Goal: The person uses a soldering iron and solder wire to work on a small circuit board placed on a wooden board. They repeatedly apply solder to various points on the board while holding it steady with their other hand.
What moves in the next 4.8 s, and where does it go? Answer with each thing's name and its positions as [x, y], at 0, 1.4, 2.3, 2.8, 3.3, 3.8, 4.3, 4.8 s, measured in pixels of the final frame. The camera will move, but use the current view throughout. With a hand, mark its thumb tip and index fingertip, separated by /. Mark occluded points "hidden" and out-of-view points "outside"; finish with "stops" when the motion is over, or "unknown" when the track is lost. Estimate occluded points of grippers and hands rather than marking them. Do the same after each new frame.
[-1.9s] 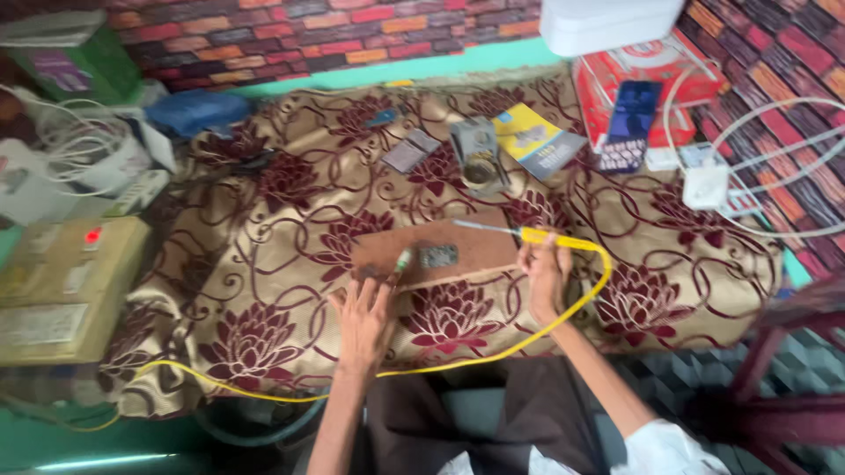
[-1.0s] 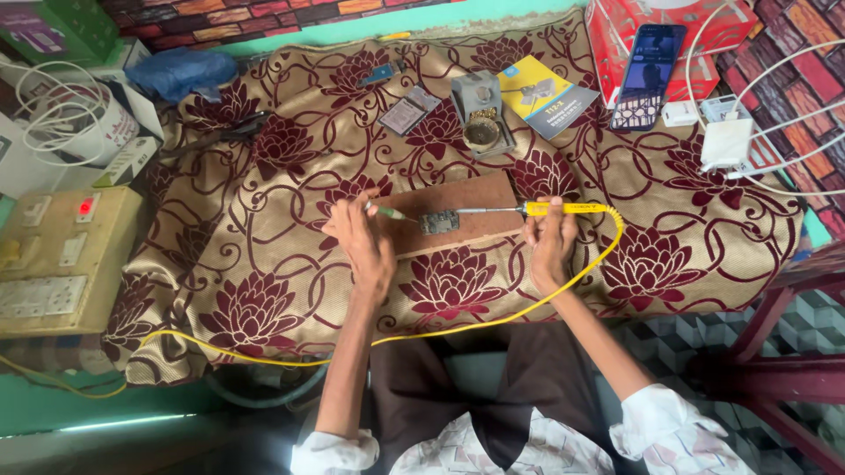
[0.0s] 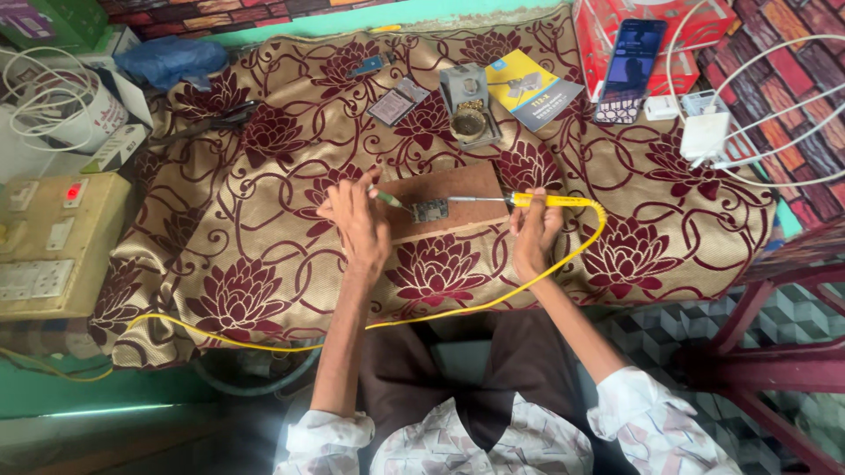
yellow soldering iron: [522, 199] [517, 204] [515, 208] [516, 209] [544, 142] [513, 143] [544, 206] [527, 218]
small green screwdriver: [391, 201] [396, 205] [396, 202] [384, 207] [379, 219] stops
left hand: [373, 190]/[377, 161] [378, 203]/[383, 171] [378, 207]/[388, 171] [379, 216]/[368, 170] [378, 222]/[359, 187] [377, 225]/[360, 189] [383, 229]/[361, 192] [376, 226]/[359, 188]
right hand: [541, 179]/[525, 184] [535, 183]/[521, 192] [533, 190]/[520, 199] [531, 194]/[518, 199] [559, 138]/[552, 131] [517, 146]/[515, 137] [574, 200]/[553, 200] [552, 207]/[535, 210]

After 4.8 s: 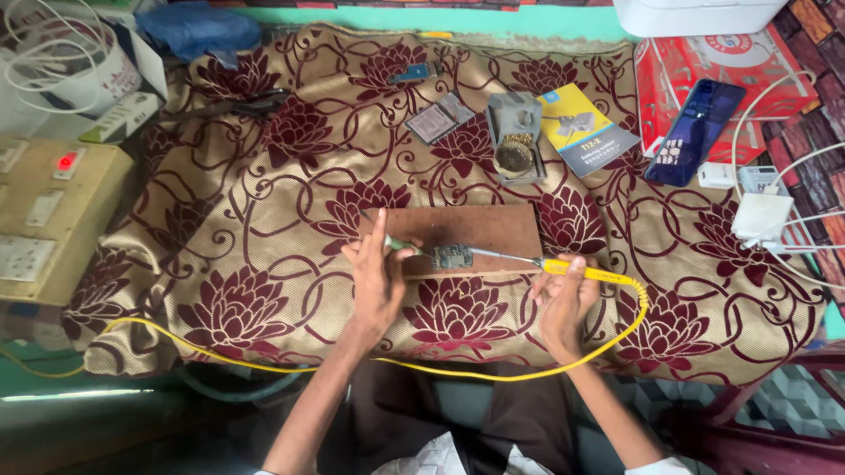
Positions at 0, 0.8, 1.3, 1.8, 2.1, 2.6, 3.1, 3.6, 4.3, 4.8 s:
yellow soldering iron: [552, 267] [545, 270] [547, 270] [548, 264] [547, 264] [543, 264] [532, 275] [536, 276] [541, 251] [530, 234]
small green screwdriver: [400, 245] [397, 246] [399, 247] [401, 246] [398, 243] [402, 245] [409, 247] [415, 247] stops
left hand: [392, 250]/[383, 209] [387, 252]/[376, 213] [390, 257]/[384, 215] [392, 260]/[394, 219] [390, 254]/[391, 214] [395, 248]/[391, 215] [401, 255]/[401, 219] [401, 263]/[405, 219] [404, 259]/[408, 214] [409, 262]/[408, 215]
right hand: [582, 261]/[562, 259] [567, 264]/[555, 267] [570, 262]/[554, 265] [577, 259]/[556, 257] [580, 260]/[557, 259] [566, 266]/[554, 258] [550, 280]/[543, 271] [555, 281]/[547, 273] [561, 241]/[548, 252] [546, 219]/[540, 230]

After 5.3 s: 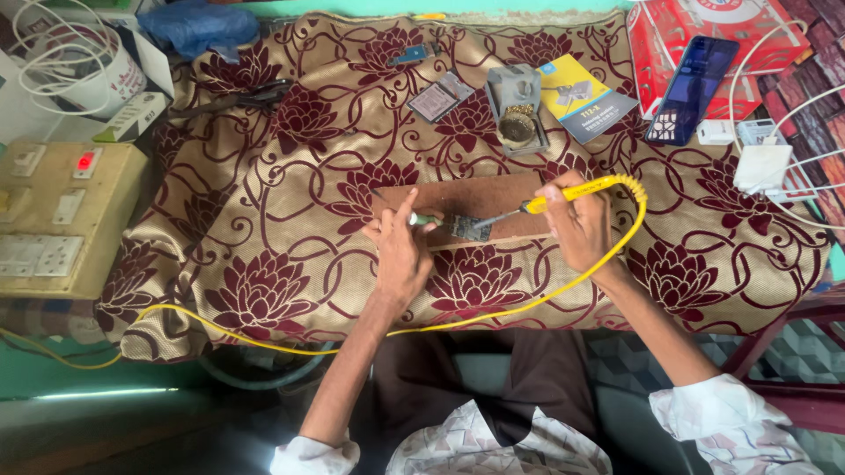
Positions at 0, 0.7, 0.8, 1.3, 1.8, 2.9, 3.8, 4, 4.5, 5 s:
yellow soldering iron: [536, 205] [535, 205] [534, 205] [526, 211] [520, 203] [578, 206] [555, 142] [587, 157] [556, 221] [571, 226]
left hand: [417, 228]/[412, 189] [417, 232]/[414, 193] [417, 232]/[413, 192] [411, 230]/[408, 193] [417, 229]/[421, 214] [408, 215]/[399, 199] [412, 227]/[414, 204] [410, 220]/[414, 198] [419, 224]/[422, 203] [418, 218]/[419, 205]
right hand: [550, 190]/[545, 200] [546, 190]/[544, 198] [547, 191]/[544, 197] [534, 198]/[538, 203] [521, 201]/[524, 198] [603, 208]/[591, 199] [559, 140]/[555, 129] [604, 163]/[594, 155] [578, 223]/[565, 218] [603, 222]/[584, 227]

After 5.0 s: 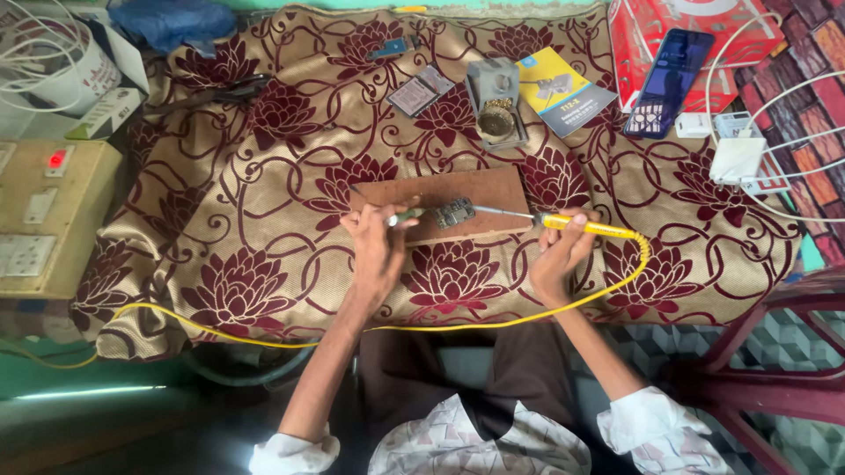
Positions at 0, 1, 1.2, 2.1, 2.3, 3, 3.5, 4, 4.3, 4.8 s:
yellow soldering iron: [551, 220] [535, 221] [542, 221] [527, 231] [526, 235] [544, 229] [547, 233] [531, 240] stops
left hand: [399, 214]/[399, 201] [401, 212]/[402, 201] [399, 221]/[398, 207] [391, 225]/[390, 200] [397, 228]/[394, 197] [397, 224]/[376, 186] [399, 219]/[387, 187] [390, 218]/[372, 182] [396, 214]/[386, 184] [397, 225]/[387, 184]
right hand: [582, 216]/[564, 221] [558, 205]/[543, 208] [569, 207]/[550, 208] [546, 226]/[532, 224] [549, 231]/[534, 227] [574, 224]/[556, 219] [581, 226]/[557, 227] [558, 240]/[540, 235] [565, 237]/[548, 233] [564, 230]/[547, 233]

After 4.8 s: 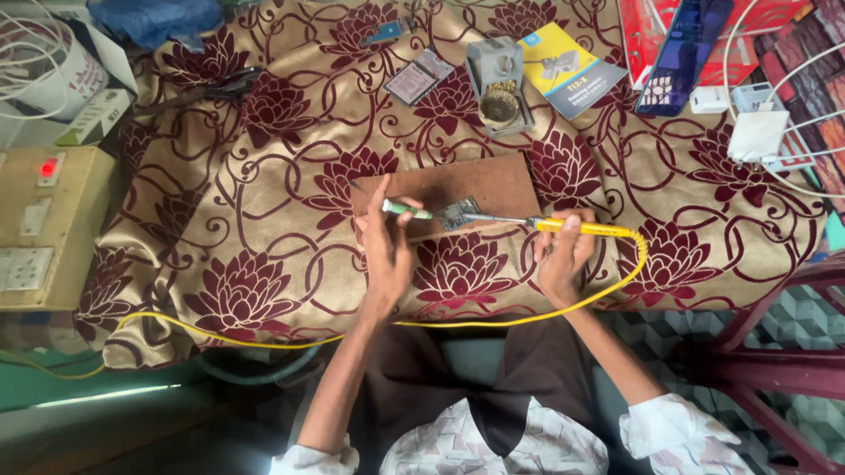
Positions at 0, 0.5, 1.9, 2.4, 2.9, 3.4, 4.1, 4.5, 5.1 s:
yellow soldering iron: [544, 224] [543, 225] [566, 224] [566, 219] [570, 219] [564, 219] [555, 173] [549, 183] [556, 212]
left hand: [401, 220]/[389, 178] [398, 217]/[381, 174] [403, 236]/[377, 190] [404, 233]/[374, 187] [408, 235]/[380, 189] [409, 239]/[381, 188] [413, 244]/[375, 182] [413, 242]/[371, 182] [400, 244]/[353, 182]
right hand: [574, 217]/[556, 221] [570, 218]/[552, 224] [601, 211]/[576, 221] [598, 207]/[576, 214] [601, 209]/[578, 216] [594, 207]/[575, 214] [575, 153]/[579, 178] [568, 169]/[562, 185] [580, 196]/[568, 209]

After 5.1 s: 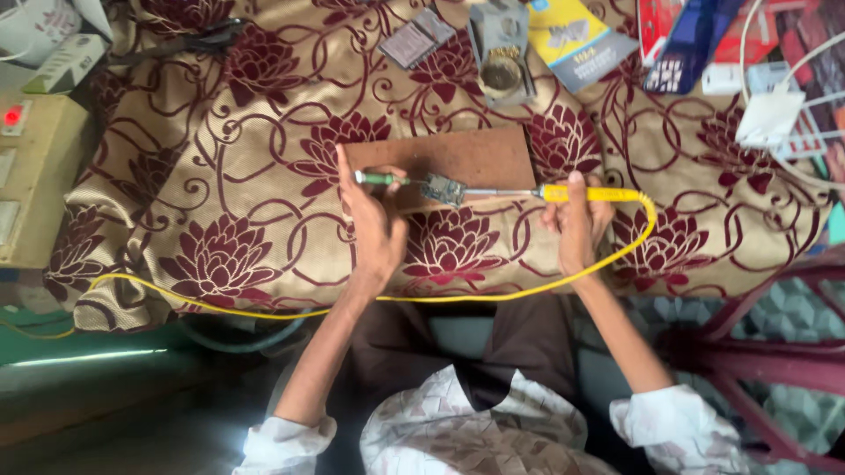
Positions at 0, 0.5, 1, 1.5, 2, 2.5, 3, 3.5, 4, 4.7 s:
yellow soldering iron: [552, 193] [546, 177] [566, 177] [560, 185] [565, 181] [571, 198] [560, 198] stops
small green screwdriver: [383, 178] [383, 183] [381, 184] [379, 180] [385, 199] [373, 192] [397, 186] [398, 185] [402, 190] [392, 185]
left hand: [389, 218]/[341, 150] [386, 209]/[341, 151] [387, 188]/[344, 152] [385, 183]/[354, 146] [392, 204]/[372, 192] [372, 196]/[375, 185] [392, 187]/[397, 179] [390, 192]/[395, 182] [394, 203]/[402, 185] [384, 198]/[381, 161]
right hand: [578, 176]/[565, 190] [555, 184]/[555, 171] [572, 180]/[569, 166] [579, 186]/[568, 175] [565, 191]/[568, 177] [592, 193]/[579, 190] [589, 192]/[571, 190] [586, 190]/[567, 191] [586, 189]/[568, 188] [580, 186]/[564, 187]

